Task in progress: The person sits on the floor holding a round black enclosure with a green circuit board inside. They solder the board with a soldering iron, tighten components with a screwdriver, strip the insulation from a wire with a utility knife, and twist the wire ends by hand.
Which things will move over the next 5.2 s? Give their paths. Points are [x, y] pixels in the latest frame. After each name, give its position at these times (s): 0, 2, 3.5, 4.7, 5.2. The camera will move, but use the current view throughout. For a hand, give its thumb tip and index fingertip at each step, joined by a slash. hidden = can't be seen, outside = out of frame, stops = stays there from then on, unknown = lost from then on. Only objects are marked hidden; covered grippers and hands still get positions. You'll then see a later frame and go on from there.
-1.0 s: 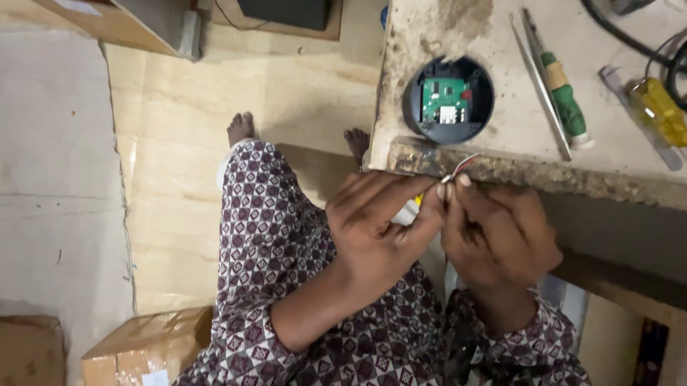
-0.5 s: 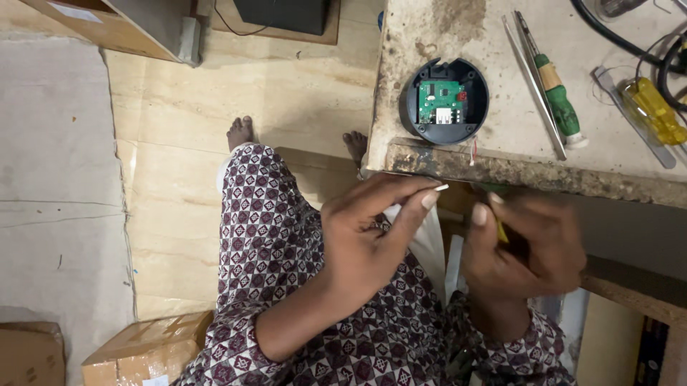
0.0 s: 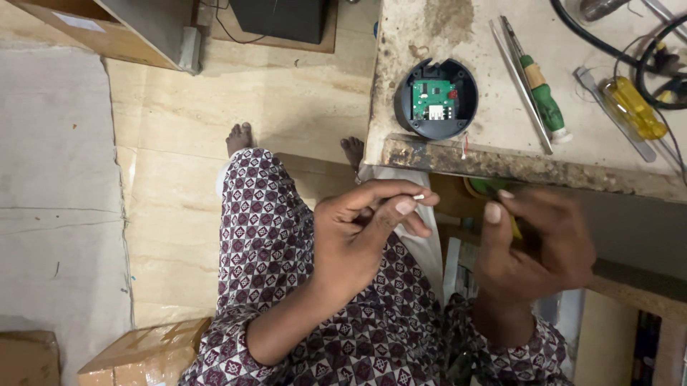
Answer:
short white wire with yellow sleeve: [415, 198] [362, 195] [405, 179] [410, 175] [412, 181]
yellow utility knife: [512, 222] [519, 124] stops
blue and yellow soldering iron: hidden hidden [493, 256] [478, 253] [473, 257]
left hand: [408, 203]/[419, 190] [364, 205]/[355, 191] [404, 191]/[390, 182] [398, 189]/[392, 174] [392, 186]/[397, 183]

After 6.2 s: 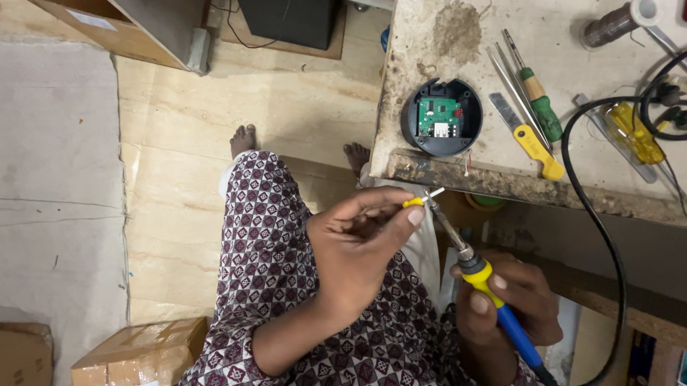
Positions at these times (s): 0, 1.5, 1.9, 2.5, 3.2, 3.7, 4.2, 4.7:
short white wire with yellow sleeve: [422, 198] [380, 194] [346, 223] [356, 236] [348, 290] [362, 302] [371, 294] [361, 281]
blue and yellow soldering iron: [484, 281] outside hidden hidden hidden hidden hidden hidden
left hand: [413, 212]/[408, 194] [374, 208]/[364, 194] [343, 234]/[336, 219] [350, 251]/[344, 233] [351, 301]/[337, 289] [364, 307]/[346, 302] [358, 307]/[351, 303] [343, 300]/[344, 287]
right hand: [480, 288]/[499, 277] outside outside [472, 49]/outside [360, 272]/[366, 263] [357, 285]/[366, 281] [393, 265]/[385, 265] [374, 279]/[372, 269]

